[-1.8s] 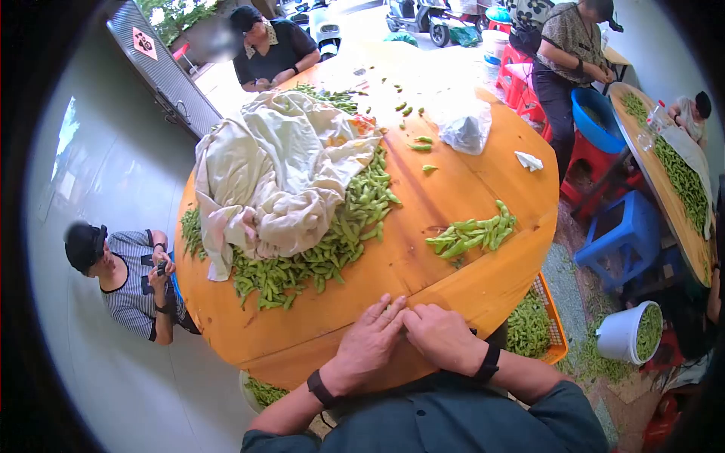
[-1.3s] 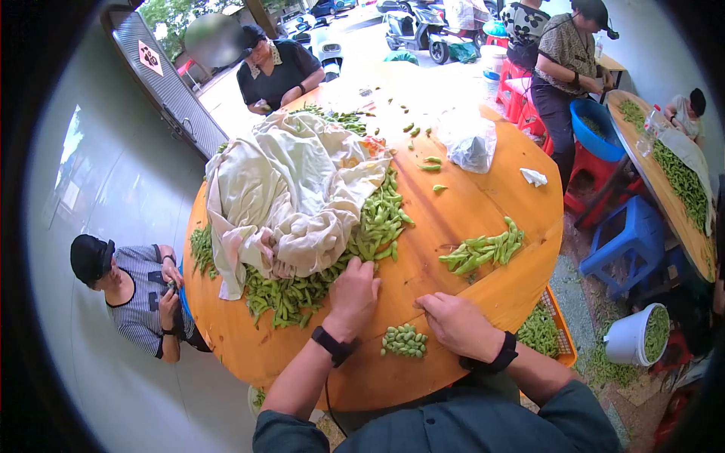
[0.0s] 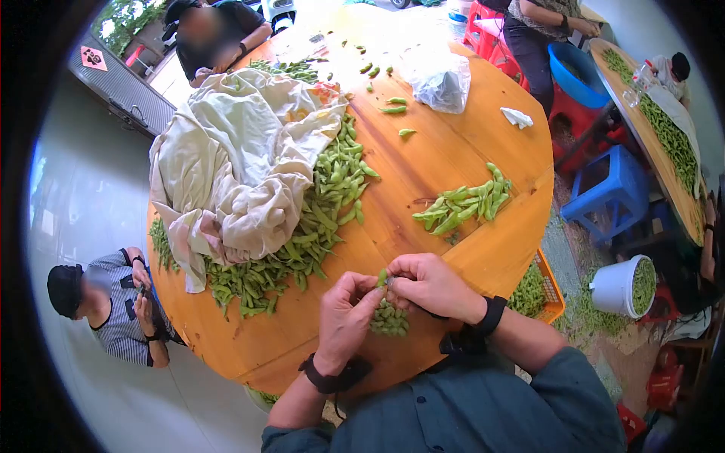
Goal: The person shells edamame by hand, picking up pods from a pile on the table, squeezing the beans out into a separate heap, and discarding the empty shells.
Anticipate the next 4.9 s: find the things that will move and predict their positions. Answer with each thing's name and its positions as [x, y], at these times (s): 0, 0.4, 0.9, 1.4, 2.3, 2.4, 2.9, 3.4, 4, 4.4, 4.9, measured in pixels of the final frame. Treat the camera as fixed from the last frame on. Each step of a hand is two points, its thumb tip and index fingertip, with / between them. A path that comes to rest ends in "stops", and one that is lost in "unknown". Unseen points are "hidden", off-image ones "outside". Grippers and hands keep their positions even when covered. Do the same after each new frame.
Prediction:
green edamame pod: [383, 279] [385, 282] [384, 282] [380, 286] [378, 300] [378, 300] [370, 294] [399, 255] hidden hidden hidden
left hand: [381, 288]/[377, 283] [381, 293]/[379, 290] [381, 290]/[375, 284] [368, 282]/[375, 290] [372, 296]/[375, 304] [373, 297]/[376, 304] [359, 296]/[357, 297] [371, 270]/[366, 259] [385, 284]/[383, 275] [367, 227]/[359, 207] [362, 258]/[358, 252]
right hand: [391, 280]/[384, 285] [395, 282]/[388, 278] [393, 281]/[389, 286] [390, 285]/[386, 289] [385, 294]/[392, 292] [386, 294]/[393, 291] [392, 293]/[393, 290] [412, 258]/[414, 250] [411, 263]/[390, 247] [432, 241]/[423, 212] [428, 265]/[422, 255]

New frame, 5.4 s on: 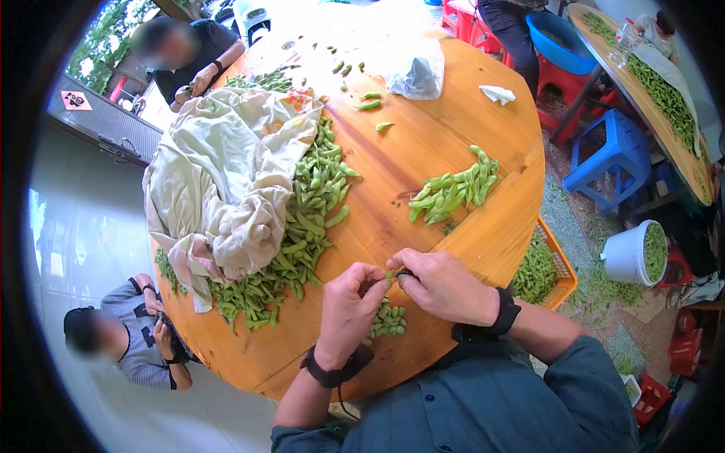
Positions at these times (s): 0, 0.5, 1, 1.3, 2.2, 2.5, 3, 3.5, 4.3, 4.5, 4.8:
green edamame pod: hidden hidden hidden hidden hidden hidden [314, 254] [329, 258] [385, 278] stops
left hand: [386, 280]/[382, 279] [388, 282]/[380, 284] [381, 279]/[377, 282] [381, 280]/[374, 275] [374, 272]/[383, 283] [373, 277]/[377, 285] [323, 265]/[313, 254] [327, 265]/[320, 259] [378, 286]/[378, 283] [383, 291]/[380, 287] [382, 292]/[376, 290]
right hand: [404, 275]/[397, 263] [402, 276]/[400, 269] [400, 280]/[393, 275] [395, 281]/[392, 280] [391, 282]/[398, 273] [393, 273]/[399, 268] [424, 249]/[417, 238] [450, 309]/[455, 296] [400, 283]/[396, 276] [399, 282]/[395, 275] [398, 277]/[394, 271]

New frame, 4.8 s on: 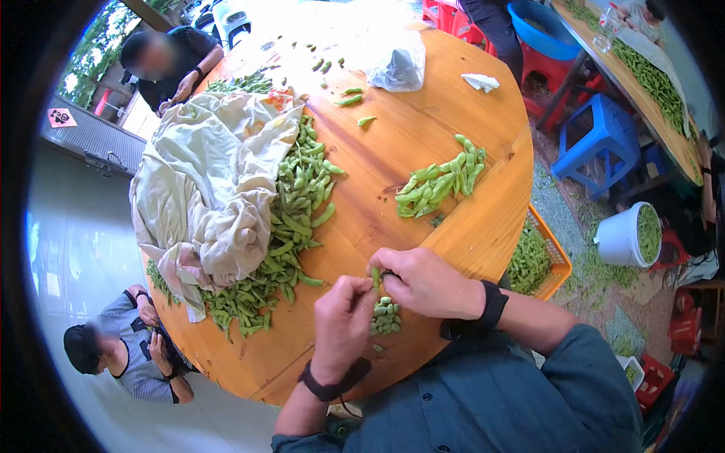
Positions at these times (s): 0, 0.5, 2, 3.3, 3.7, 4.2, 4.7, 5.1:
green edamame pod: [376, 276] [371, 278] [383, 239] hidden hidden hidden hidden hidden
green edamame pod: hidden hidden hidden [368, 267] [372, 268] [368, 279] [367, 276] [361, 284]
left hand: [373, 289]/[366, 288] [369, 290]/[361, 281] [346, 285]/[346, 276] [365, 278]/[362, 272] [371, 283]/[361, 276] [358, 284]/[362, 283] [359, 281]/[361, 277] [344, 267]/[354, 271]
right hand: [388, 274]/[384, 267] [384, 280]/[382, 281] [398, 236]/[399, 231] [385, 267]/[380, 261] [384, 266]/[380, 261] [383, 272]/[381, 270] [382, 272]/[380, 267] [373, 279]/[373, 279]

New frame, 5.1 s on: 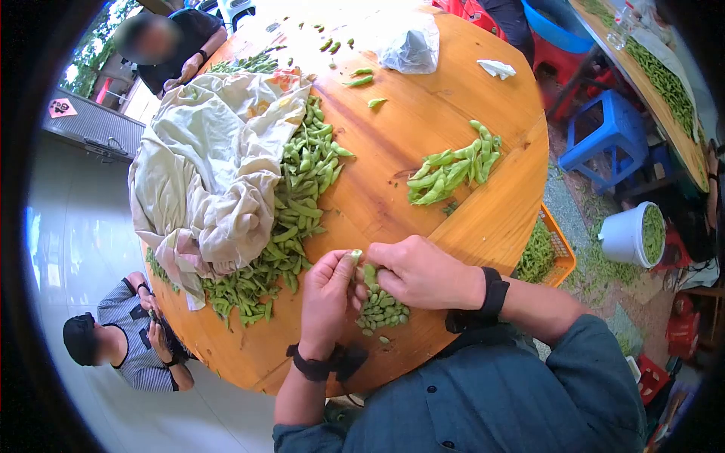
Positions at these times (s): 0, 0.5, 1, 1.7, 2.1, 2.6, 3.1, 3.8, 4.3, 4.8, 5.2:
green edamame pod: [369, 274] [376, 270] [371, 261] [381, 259] [372, 266] [371, 270] [372, 272] [417, 215] stops
short piece of edamame pod: [356, 255] [326, 232] [357, 250] [357, 250] [357, 250] [357, 250] [357, 250] [362, 253] [370, 280] [364, 276] [367, 270]
left hand: [352, 256]/[362, 260] [320, 232]/[334, 230] [356, 256]/[359, 257] [379, 277]/[371, 273] [366, 269]/[371, 270] [367, 269]/[376, 279] [364, 271]/[374, 279] [348, 260]/[347, 247] [368, 283]/[363, 270] [361, 274]/[364, 267] [359, 268]/[359, 264]
right hand: [383, 269]/[383, 269] [385, 268]/[389, 266] [369, 267]/[382, 260] [381, 263]/[382, 257] [381, 266]/[380, 262] [378, 276]/[382, 265] [382, 270]/[387, 263] [383, 261]/[382, 231] [379, 281]/[383, 270] [380, 270]/[383, 260] [377, 274]/[377, 262]

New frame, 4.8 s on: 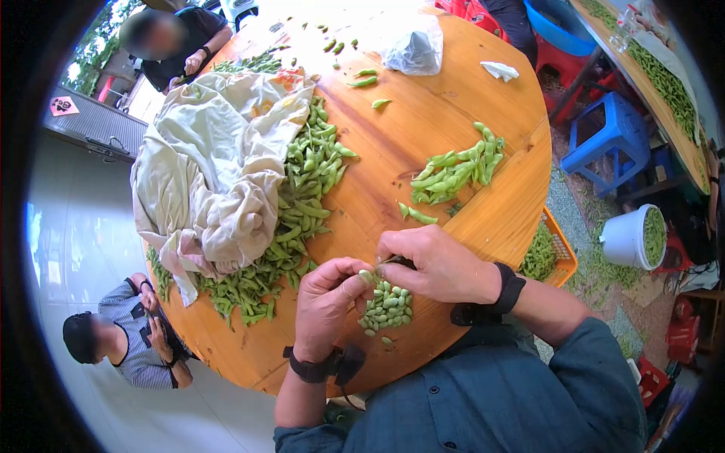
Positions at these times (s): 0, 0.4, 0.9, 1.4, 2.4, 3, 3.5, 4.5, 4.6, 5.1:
green edamame pod: [319, 270] [319, 270] [319, 270] [319, 270] [319, 270] [325, 268] [380, 271] [381, 274] [381, 271] [376, 269]
left hand: [364, 275]/[367, 267] [363, 268]/[363, 265] [372, 278]/[375, 268] [373, 278]/[374, 271] [401, 302]/[399, 291] [316, 281]/[311, 269] [380, 283]/[375, 277] [372, 282]/[371, 283] [383, 285]/[377, 283] [364, 269]/[374, 276]
right hand: [384, 271]/[387, 261] [381, 275]/[380, 262] [385, 282]/[390, 273] [389, 275]/[394, 268] [424, 217]/[418, 194] [414, 242]/[403, 232] [400, 277]/[390, 274] [393, 272]/[393, 271] stops

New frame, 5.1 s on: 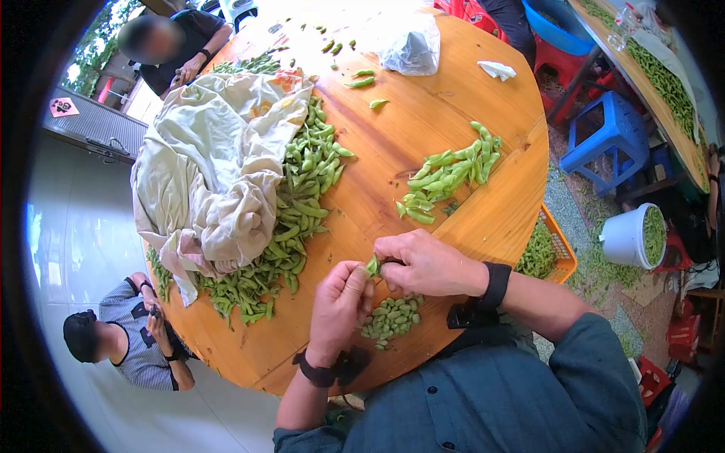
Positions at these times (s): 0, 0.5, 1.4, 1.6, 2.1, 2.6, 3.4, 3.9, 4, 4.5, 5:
green edamame pod: [373, 267] [369, 273] [356, 277] [365, 273] [373, 263] [375, 264] [368, 286] hidden hidden hidden hidden
green edamame pod: hidden hidden hidden hidden hidden hidden hidden hidden hidden [319, 281] [369, 274]
left hand: [361, 267]/[371, 274] [364, 271]/[364, 279] [352, 278]/[351, 280] [364, 282]/[359, 279] [373, 283]/[364, 275] [362, 275]/[364, 276] [367, 288]/[364, 275] [342, 302]/[339, 287] [310, 292]/[303, 280] [317, 286]/[315, 284] [368, 283]/[362, 271]
right hand: [387, 270]/[387, 270] [379, 267]/[378, 262] [376, 283]/[383, 267] [373, 269]/[376, 256] [380, 271]/[383, 273] [378, 276]/[381, 281] [380, 285]/[388, 278] [423, 203]/[416, 187] [424, 205]/[417, 184] [398, 245]/[397, 237] [386, 280]/[384, 277]

